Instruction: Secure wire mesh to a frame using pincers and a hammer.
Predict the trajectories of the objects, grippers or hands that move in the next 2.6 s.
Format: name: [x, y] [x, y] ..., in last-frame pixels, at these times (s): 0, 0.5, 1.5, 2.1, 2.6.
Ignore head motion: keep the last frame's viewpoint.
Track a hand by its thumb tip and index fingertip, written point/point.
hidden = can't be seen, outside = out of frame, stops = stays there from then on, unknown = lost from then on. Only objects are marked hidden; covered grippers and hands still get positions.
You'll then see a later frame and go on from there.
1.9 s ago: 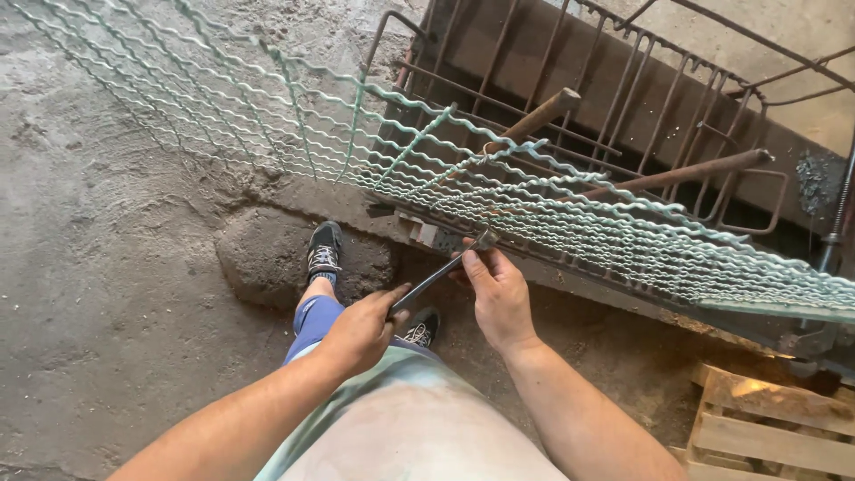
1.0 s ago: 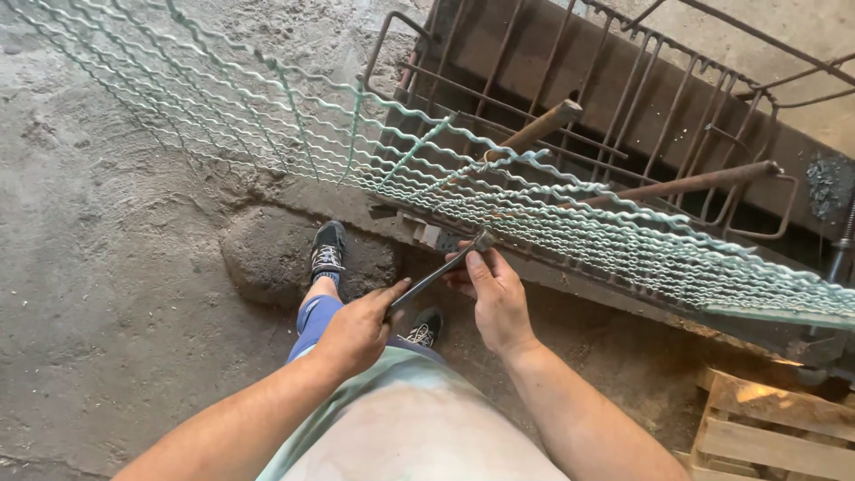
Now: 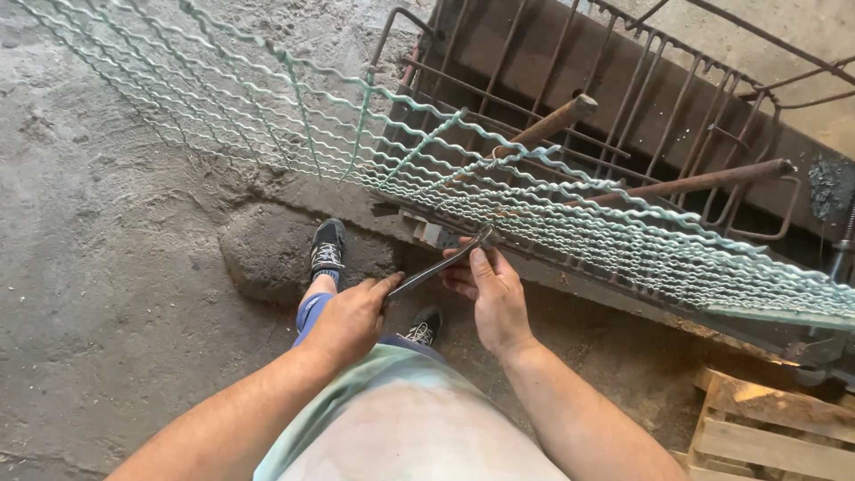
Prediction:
steel pincers: [433, 271] [433, 272] [433, 277] [436, 298] [346, 330]
left hand: [385, 308]/[397, 281] [391, 308]/[396, 286] [397, 309]/[384, 314] [396, 338]/[402, 322] [323, 373]/[322, 373]
right hand: [477, 250]/[460, 240] [479, 250]/[463, 241] [482, 251]/[463, 245] [486, 273]/[474, 266] [479, 246]/[461, 249]

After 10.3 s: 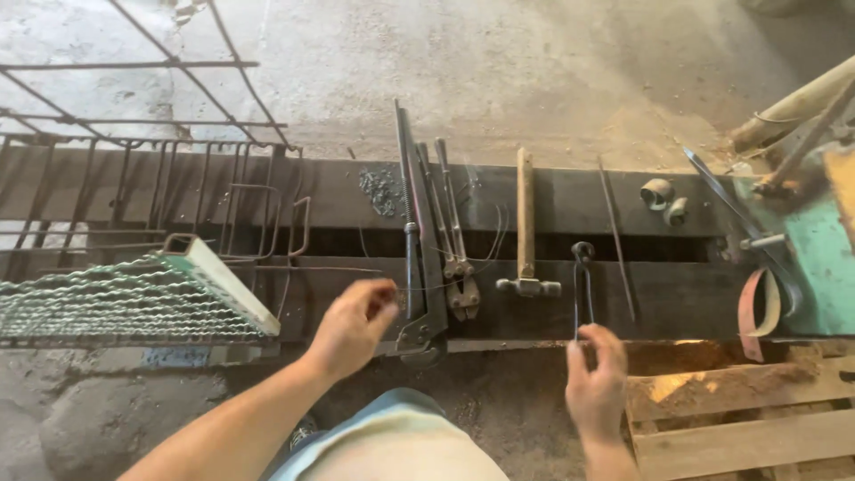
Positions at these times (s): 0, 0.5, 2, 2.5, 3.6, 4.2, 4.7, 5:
thin tie wire: [421, 287] [413, 264] [335, 466] outside outside outside outside outside
left hand: [395, 308]/[393, 287] [381, 252]/[384, 240] outside/[270, 476] outside outside outside outside outside
right hand: [574, 345]/[581, 332] [524, 398]/[520, 385] outside outside outside outside outside outside

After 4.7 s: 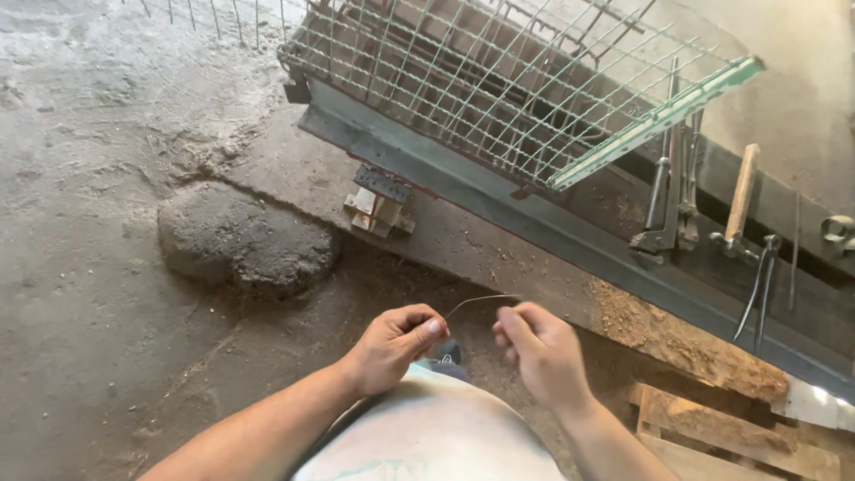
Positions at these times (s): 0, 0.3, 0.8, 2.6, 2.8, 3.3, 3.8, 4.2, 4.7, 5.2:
steel pincers: [761, 287] [761, 287] [761, 287] [778, 312] [732, 343] [692, 358] [667, 359] [668, 363] [652, 361] [629, 358]
thin tie wire: [473, 301] [477, 337] [483, 402] [693, 318] [722, 313] [772, 325] [715, 342] [697, 347] [689, 343] [660, 344]
left hand: [442, 322]/[446, 340] [461, 346]/[457, 359] [477, 401]/[439, 399] [682, 331]/[674, 328] [716, 328]/[707, 320] [769, 334]/[768, 323] [736, 340]/[734, 332] [717, 347]/[713, 357] [706, 347]/[702, 359] [675, 352]/[663, 334]
right hand: [503, 314]/[493, 334] [508, 339]/[498, 335] [497, 409]/[496, 422] [806, 352]/[812, 324] [767, 361]/[745, 355] [721, 376]/[712, 373] [712, 393]/[692, 369] [712, 393]/[687, 365] [706, 379]/[690, 372] [690, 371]/[679, 364]

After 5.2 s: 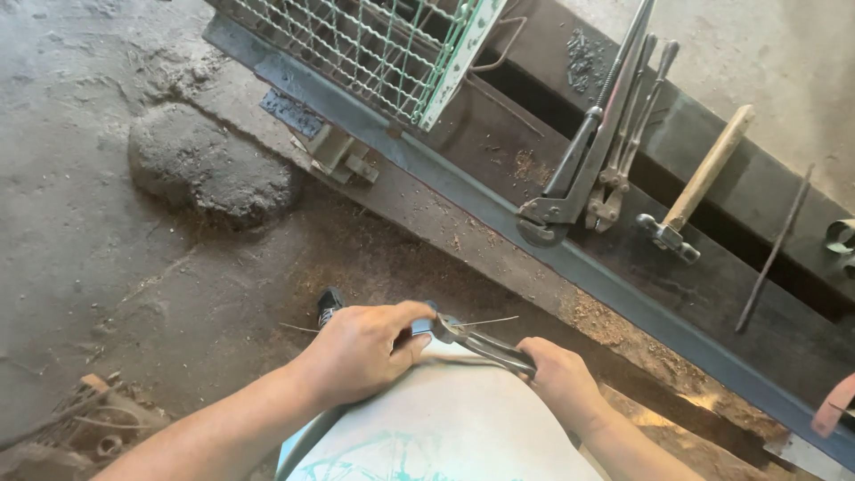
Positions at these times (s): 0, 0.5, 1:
steel pincers: [486, 347] [454, 347] [440, 344]
thin tie wire: [417, 330] [436, 321] hidden
left hand: [427, 343]/[431, 319] [417, 332]/[425, 331] [396, 334]/[407, 342]
right hand: [521, 374]/[517, 365] [490, 360]/[489, 359] [469, 365]/[479, 352]

